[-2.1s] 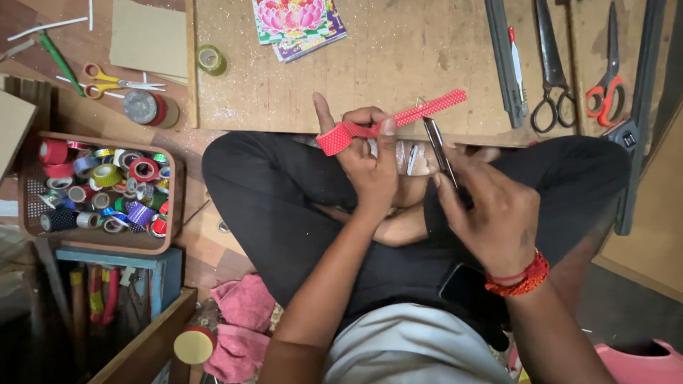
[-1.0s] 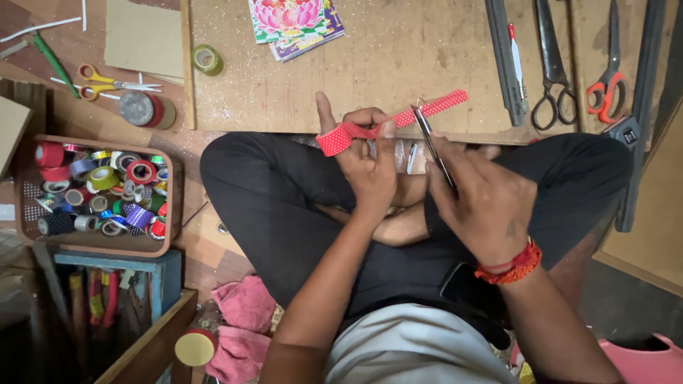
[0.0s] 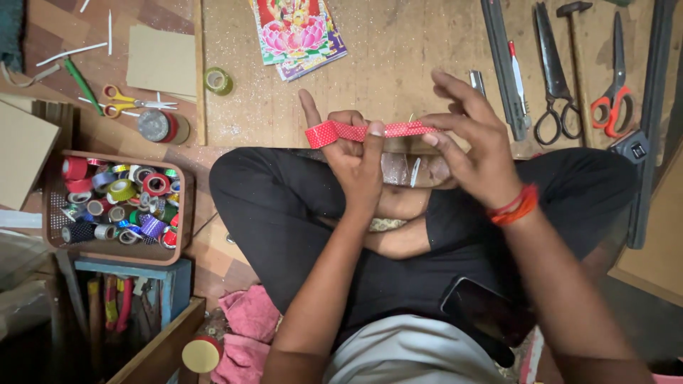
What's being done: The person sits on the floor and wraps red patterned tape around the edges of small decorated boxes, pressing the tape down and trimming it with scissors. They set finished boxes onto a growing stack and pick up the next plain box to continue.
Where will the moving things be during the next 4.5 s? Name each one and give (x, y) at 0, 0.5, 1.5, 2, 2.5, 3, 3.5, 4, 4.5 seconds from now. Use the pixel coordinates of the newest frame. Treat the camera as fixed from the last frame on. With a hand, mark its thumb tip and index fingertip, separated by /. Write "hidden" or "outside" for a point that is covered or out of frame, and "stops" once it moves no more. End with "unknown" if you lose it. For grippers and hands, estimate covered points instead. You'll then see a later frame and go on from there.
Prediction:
red polka-dot tape roll: (321, 134) (320, 146) (335, 151) (332, 150) (331, 151) (333, 151) (330, 147) (318, 108) (333, 120)
red-edged deity picture box: (411, 129) (414, 133) (399, 149) (404, 145) (413, 151) (404, 149) (410, 147) (430, 132) (450, 150)
left hand: (380, 122)/(300, 95) (373, 128)/(292, 111) (390, 150)/(312, 114) (387, 144)/(311, 111) (387, 150)/(312, 114) (387, 150)/(314, 112) (387, 145)/(314, 106) (325, 101)/(314, 71) (378, 118)/(331, 79)
right hand: (427, 137)/(421, 119) (429, 134)/(446, 115) (402, 156)/(378, 140) (425, 146)/(422, 136) (424, 160)/(421, 135) (428, 154)/(424, 145) (426, 156)/(411, 136) (464, 140)/(473, 125) (494, 153)/(499, 135)

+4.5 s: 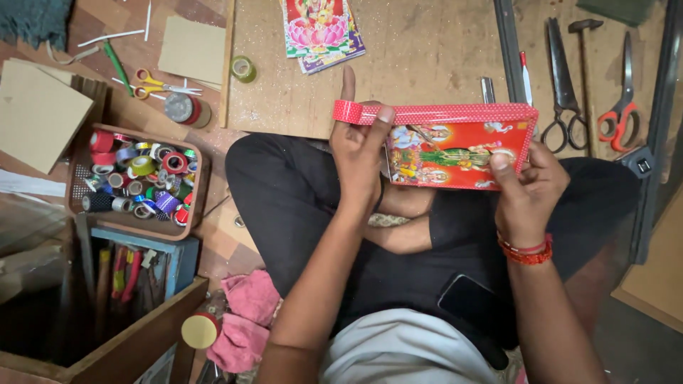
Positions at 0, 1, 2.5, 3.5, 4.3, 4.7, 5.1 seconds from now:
red polka-dot tape roll: (347, 112) (358, 131) (300, 86) (317, 99) (345, 121) (349, 125) (339, 123)
red-edged deity picture box: (457, 149) (426, 191) (377, 123) (408, 106) (429, 118) (433, 118) (415, 126)
left hand: (390, 112)/(348, 74) (399, 146)/(364, 92) (349, 90)/(306, 54) (359, 97)/(306, 66) (388, 129)/(331, 91) (385, 130)/(332, 95) (385, 130)/(321, 96)
right hand: (499, 155)/(506, 139) (483, 183)/(473, 175) outside (373, 142)/(375, 98) (410, 142)/(402, 110) (385, 125)/(374, 111) (430, 117)/(423, 104)

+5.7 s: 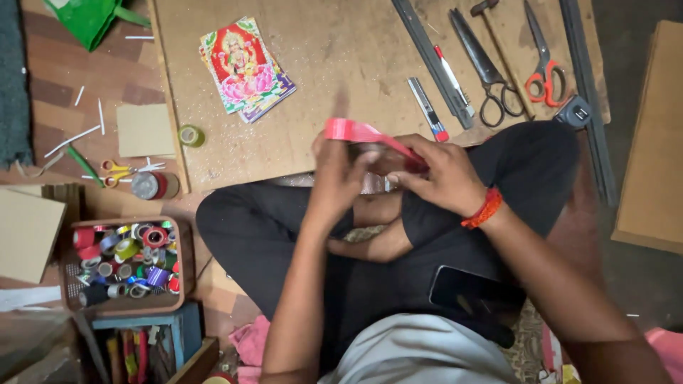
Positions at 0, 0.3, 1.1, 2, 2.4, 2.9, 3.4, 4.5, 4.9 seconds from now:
red polka-dot tape roll: (339, 129) (318, 123) (330, 136) (341, 155) (353, 159) (296, 125) (294, 114) (301, 116) (302, 112)
utility knife with red end: (428, 109) (428, 109) (428, 109) (428, 109) (428, 109) (428, 109) (428, 109) (377, 71) (297, 86)
red-edged deity picture box: (393, 158) (401, 160) (425, 170) (399, 208) (411, 211) (375, 126) (365, 116) (377, 133) (376, 135)
left hand: (373, 160)/(336, 102) (350, 128)/(315, 83) (377, 134)/(325, 95) (381, 160)/(339, 120) (394, 167)/(353, 122) (351, 121)/(269, 94) (334, 100)/(273, 85) (356, 121)/(287, 87) (363, 118)/(287, 85)
right hand: (399, 175)/(402, 150) (416, 165)/(423, 152) (434, 170)/(440, 156) (450, 181)/(437, 169) (414, 187)/(390, 160) (376, 134)/(375, 80) (377, 131)/(344, 103) (402, 75)/(387, 72) (344, 99)/(328, 95)

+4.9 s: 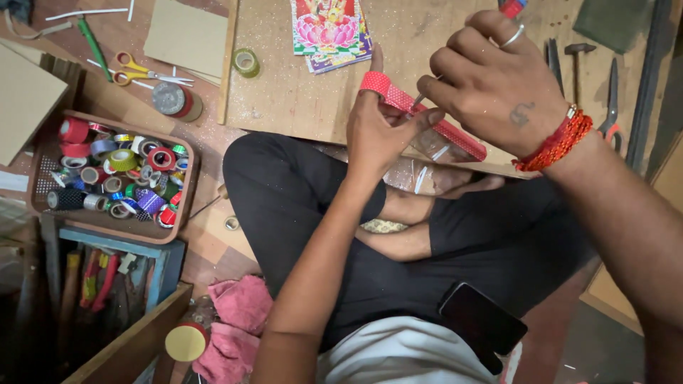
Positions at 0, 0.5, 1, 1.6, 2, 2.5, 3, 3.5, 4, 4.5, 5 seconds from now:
red polka-dot tape roll: (376, 83) (375, 88) (367, 81) (378, 97) (385, 93) (383, 94) (378, 101) (371, 102) (349, 106) (363, 105) (361, 107)
utility knife with red end: (464, 55) (495, 95) (471, 42) (498, 124) stops
red-edged deity picture box: (443, 135) (452, 130) (450, 127) (455, 123) (436, 119) (435, 125) (426, 122) (431, 133) (437, 142) (432, 143) (429, 140)
left hand: (438, 113)/(370, 48) (443, 110)/(363, 54) (443, 108)/(351, 50) (424, 107)/(379, 63) (412, 109)/(403, 65) (414, 112)/(404, 68) (401, 110)/(397, 75) (415, 115)/(371, 70) (408, 116)/(350, 71) (404, 120)/(384, 72) (372, 111)/(380, 83)
right hand: (449, 87)/(432, 77) (493, 95)/(479, 92) (458, 70)/(441, 66) (491, 108)/(491, 88) (447, 135)/(429, 109) (448, 139)/(429, 118) (443, 138)/(425, 114) (433, 140)/(417, 106) (467, 158)/(466, 137) (466, 156)/(481, 145) (452, 151)/(457, 138)

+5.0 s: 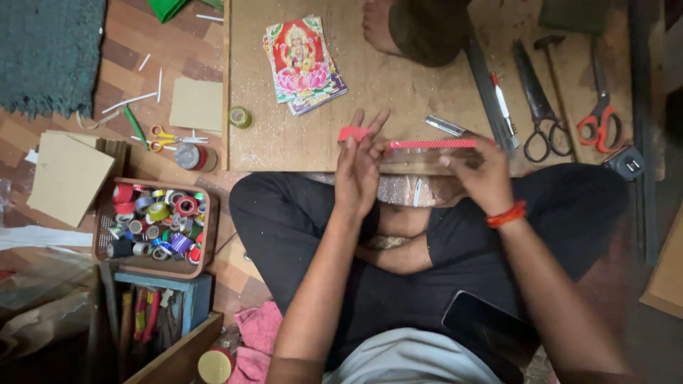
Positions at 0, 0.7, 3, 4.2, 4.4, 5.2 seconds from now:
red polka-dot tape roll: (353, 134) (266, 140) (258, 120) stops
red-edged deity picture box: (429, 153) (529, 79) outside outside outside (405, 117)
plain cardboard sheet: (196, 105) (196, 105) (208, 105) (386, 119) stops
left hand: (352, 137)/(362, 111) (302, 151)/(277, 157) (208, 114)/(179, 116) outside outside (382, 102)/(386, 86)
right hand: (444, 161)/(445, 147) (519, 118)/(514, 110) (459, 84)/(468, 71) outside outside (434, 78)/(441, 51)

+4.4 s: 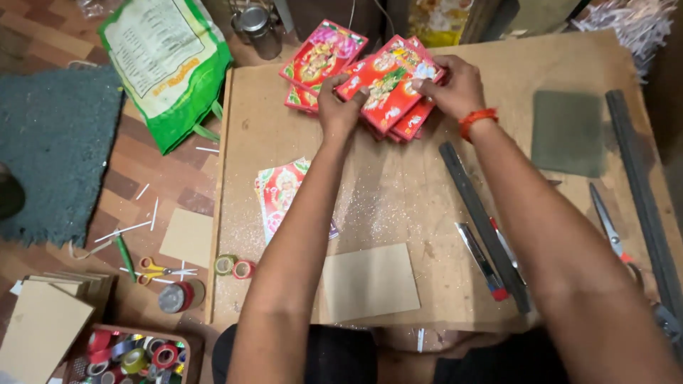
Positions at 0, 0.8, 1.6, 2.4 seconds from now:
red-edged deity picture box: (390, 82) (403, 245) (354, 267) (356, 278)
red-edged deity picture box: hidden (417, 189) (365, 264) (356, 273)
pair of red deity picture boxes: hidden (406, 168) (406, 168) (443, 206)
left hand: (371, 79)/(349, 66) (376, 237)/(380, 219) (373, 307)/(346, 276) (378, 166)/(360, 133)
right hand: (411, 81)/(428, 61) (430, 203)/(434, 173) (390, 321)/(384, 305) (465, 200)/(470, 181)

